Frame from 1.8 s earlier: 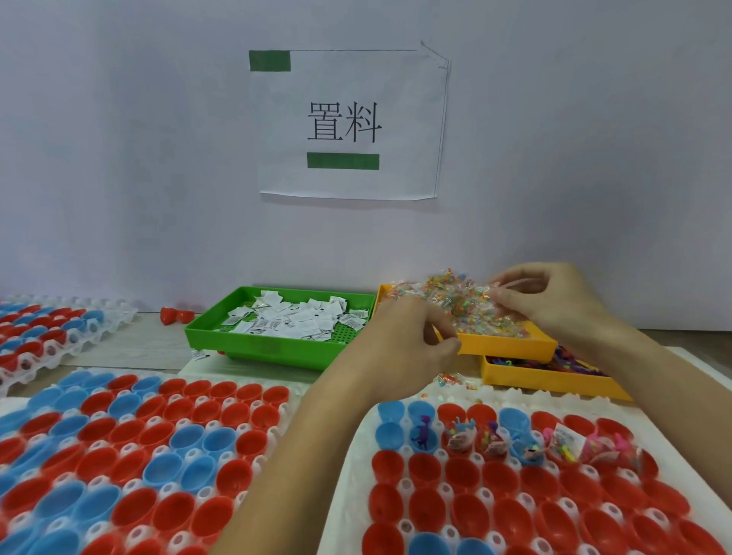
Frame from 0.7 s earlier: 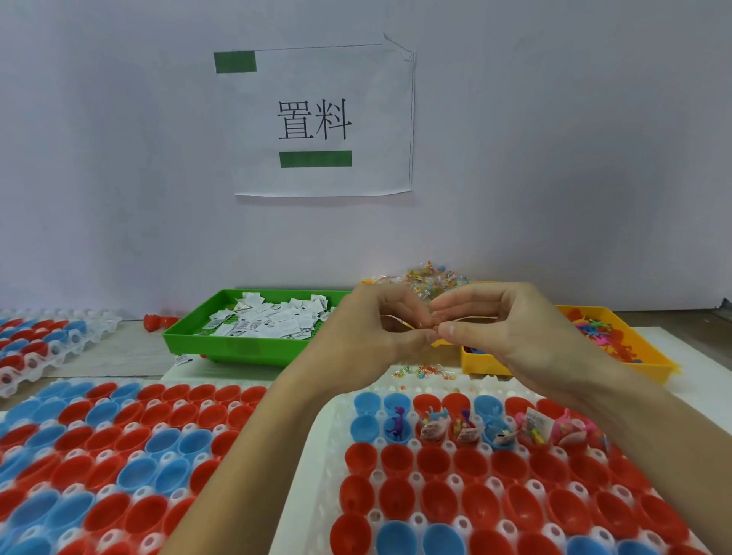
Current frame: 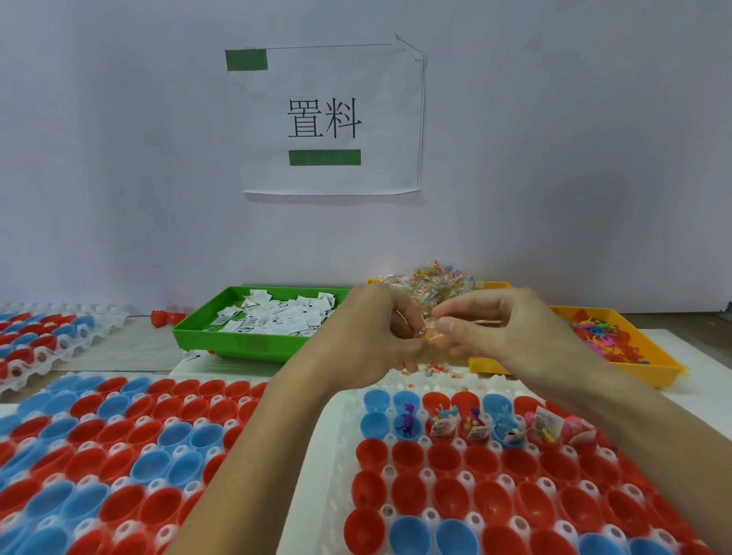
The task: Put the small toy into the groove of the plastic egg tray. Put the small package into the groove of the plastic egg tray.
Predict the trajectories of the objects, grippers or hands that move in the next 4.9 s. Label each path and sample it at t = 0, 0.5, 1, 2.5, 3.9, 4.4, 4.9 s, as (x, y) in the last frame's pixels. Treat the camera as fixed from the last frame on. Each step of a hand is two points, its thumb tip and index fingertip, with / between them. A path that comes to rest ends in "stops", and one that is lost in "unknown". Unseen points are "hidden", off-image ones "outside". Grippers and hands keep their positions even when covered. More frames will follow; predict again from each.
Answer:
clear packet of colorful beads: (432, 333) (408, 391) (408, 421) (405, 432) stops
small white printed sachet: hidden hidden hidden (336, 315) (406, 406) (409, 419) (410, 421)
left hand: (431, 343)/(420, 336) (399, 355)/(385, 352) (386, 339)/(376, 338) (283, 290)/(291, 297) (398, 360)/(395, 359) (379, 339)/(377, 342) (367, 321)/(374, 328)
right hand: (437, 323)/(430, 315) (410, 386)/(407, 389) (404, 401)/(399, 410) (340, 313)/(353, 313) (400, 414)/(408, 392) (400, 400)/(385, 395) (388, 409)/(385, 400)

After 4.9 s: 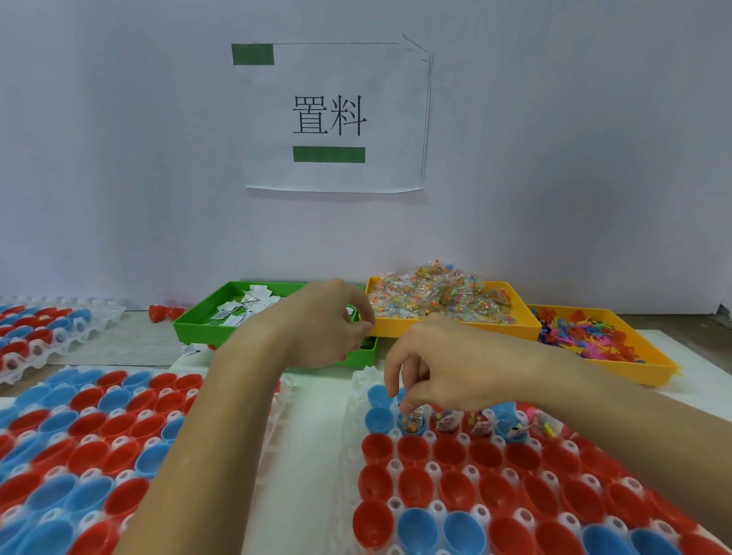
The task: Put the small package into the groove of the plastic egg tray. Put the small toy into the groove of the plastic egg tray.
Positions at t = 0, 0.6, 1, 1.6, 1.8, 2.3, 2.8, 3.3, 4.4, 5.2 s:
small blue toy: hidden hidden hidden hidden hidden (563, 255) (461, 309) (374, 390) (379, 420) (379, 420)
clear packet of colorful beads: hidden hidden hidden hidden hidden hidden hidden hidden (477, 288) (456, 291)
left hand: (373, 317)/(379, 324) (428, 345)/(437, 357) (438, 349)/(454, 365) (439, 335)/(451, 351) (439, 337)/(450, 350) (463, 325)/(480, 333) (465, 292)/(469, 296) (368, 385)/(379, 383) (391, 369)/(396, 354) (419, 309)/(422, 312)
right hand: (393, 404)/(390, 395) (606, 325)/(590, 323) (581, 345)/(586, 341) (539, 333)/(523, 323) (539, 331)/(528, 319) (560, 264)/(562, 246) (461, 325)/(470, 280) (473, 298)/(471, 279) (474, 293)/(471, 293) (460, 287)/(455, 283)

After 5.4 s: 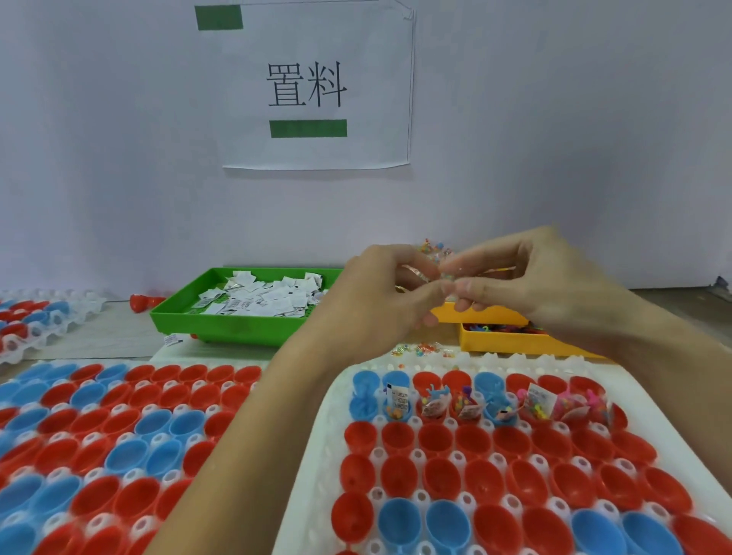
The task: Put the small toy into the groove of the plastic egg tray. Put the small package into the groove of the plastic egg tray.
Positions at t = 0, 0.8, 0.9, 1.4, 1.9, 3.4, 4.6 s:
clear packet of colorful beads: (446, 281) (423, 305) (429, 308) (371, 349) (363, 404) stops
left hand: (449, 284)/(442, 283) (416, 315)/(422, 307) (421, 317)/(419, 309) (377, 346)/(369, 342) (369, 400)/(359, 371) (311, 300)/(298, 301) (376, 347)/(376, 353)
right hand: (450, 286)/(438, 268) (429, 300)/(422, 301) (428, 302)/(421, 304) (449, 289)/(438, 294) (466, 272)/(452, 277) (533, 228)/(518, 232) (517, 242)/(496, 236)

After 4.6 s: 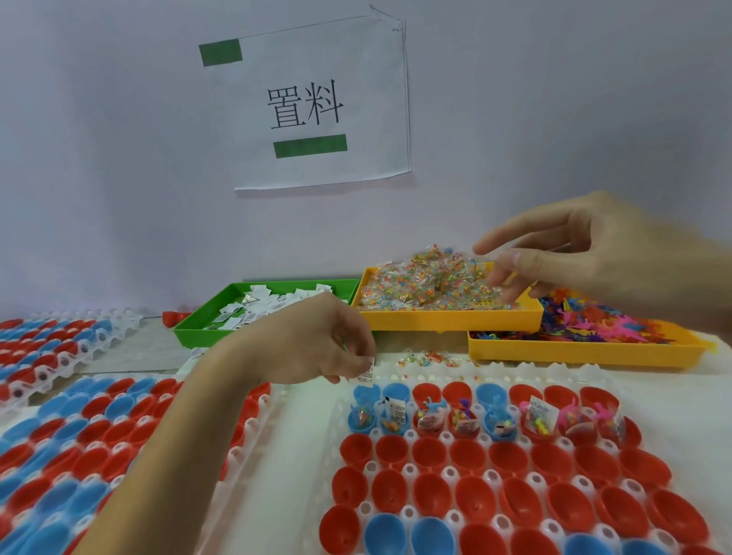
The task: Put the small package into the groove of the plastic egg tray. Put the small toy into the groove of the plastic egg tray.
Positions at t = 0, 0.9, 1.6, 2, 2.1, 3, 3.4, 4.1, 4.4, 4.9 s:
small white printed sachet: (366, 372) (363, 407) (361, 414) stops
small pink toy: hidden hidden hidden hidden hidden hidden hidden (605, 291) (632, 367) (678, 452)
left hand: (370, 361)/(370, 367) (364, 393)/(364, 389) (360, 404)/(359, 398) (360, 403)/(363, 396) (360, 403)/(362, 399) (370, 377)/(376, 344) (367, 322)/(368, 310) (383, 312)/(384, 304) (471, 341)/(472, 340) (539, 436)/(539, 450)
right hand: (498, 254)/(473, 250) (493, 261)/(467, 258) (495, 260)/(467, 255) (513, 254)/(481, 252) (521, 256)/(483, 250) (591, 326)/(590, 321) (592, 320)/(585, 313) (605, 287)/(589, 288) (635, 352)/(625, 354) (672, 434)/(677, 443)

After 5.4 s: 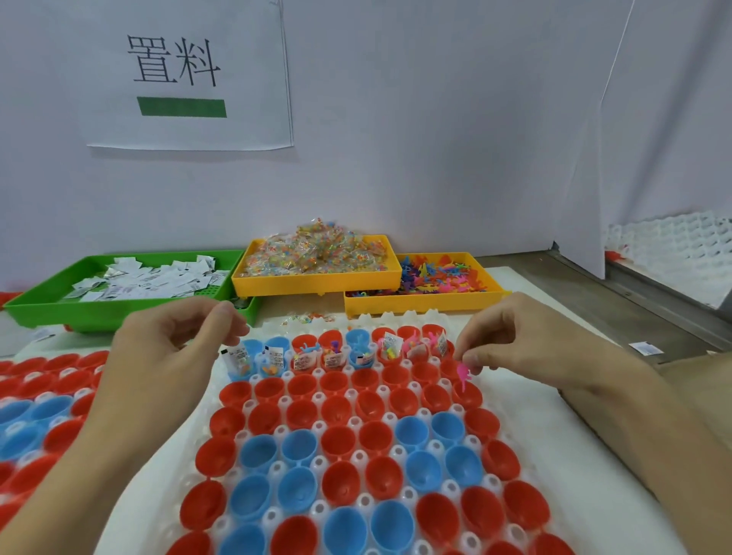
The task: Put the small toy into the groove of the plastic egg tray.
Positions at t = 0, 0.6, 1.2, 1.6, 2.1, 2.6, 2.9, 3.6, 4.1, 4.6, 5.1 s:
clear packet of colorful beads: hidden hidden hidden hidden (373, 256) (432, 276) (450, 321) (466, 378) (467, 392) stops
left hand: (224, 305)/(247, 317) (223, 313)/(250, 320) (232, 318)/(255, 337) (229, 310)/(250, 331) (216, 309)/(236, 329) (227, 302)/(249, 316) (235, 329)/(253, 344) (197, 339)/(227, 339) (204, 338)/(230, 346) (205, 339)/(231, 345) (184, 321)/(202, 323)
right hand: (458, 358)/(451, 363) (456, 367)/(450, 368) (454, 358)/(448, 353) (386, 245)/(378, 248) (369, 260)/(370, 258) (435, 272)/(434, 272) (452, 316)/(444, 318) (468, 374)/(458, 370) (457, 394)/(453, 390) (460, 390)/(452, 379) (450, 309)/(440, 307)

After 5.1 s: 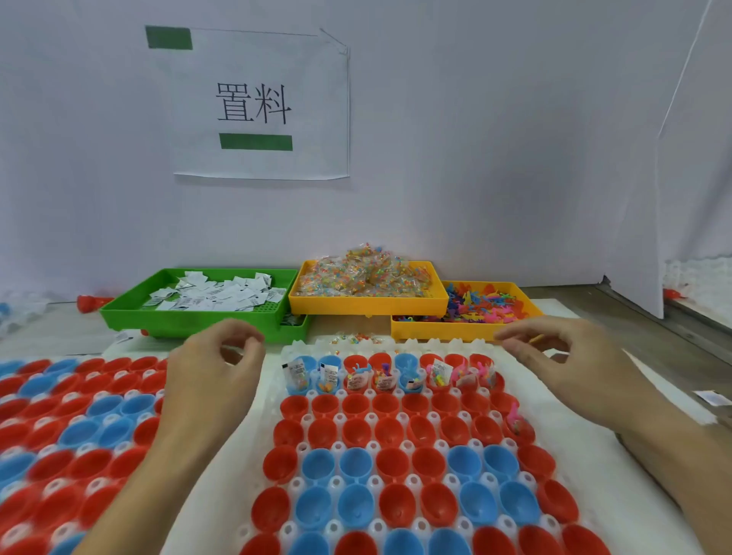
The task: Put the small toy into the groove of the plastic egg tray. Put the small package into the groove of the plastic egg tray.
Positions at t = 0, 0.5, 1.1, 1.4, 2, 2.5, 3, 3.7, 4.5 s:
small white printed sachet: hidden hidden hidden (248, 274) (457, 330) (470, 337) (475, 376) (527, 422) (523, 430)
left hand: (255, 336)/(270, 339) (241, 298)/(232, 302) (245, 281)/(242, 293) (245, 267)/(243, 292) (446, 323)/(435, 358) (454, 341)/(466, 320) (463, 355)/(460, 362) (414, 295)/(421, 306) (413, 288)/(420, 304)
right hand: (502, 342)/(492, 339) (523, 327)/(510, 328) (518, 333)/(507, 331) (517, 332)/(503, 329) (485, 315)/(464, 347) (473, 337)/(466, 344) (485, 369)/(481, 366) (521, 408)/(518, 411) (510, 425)/(519, 428)

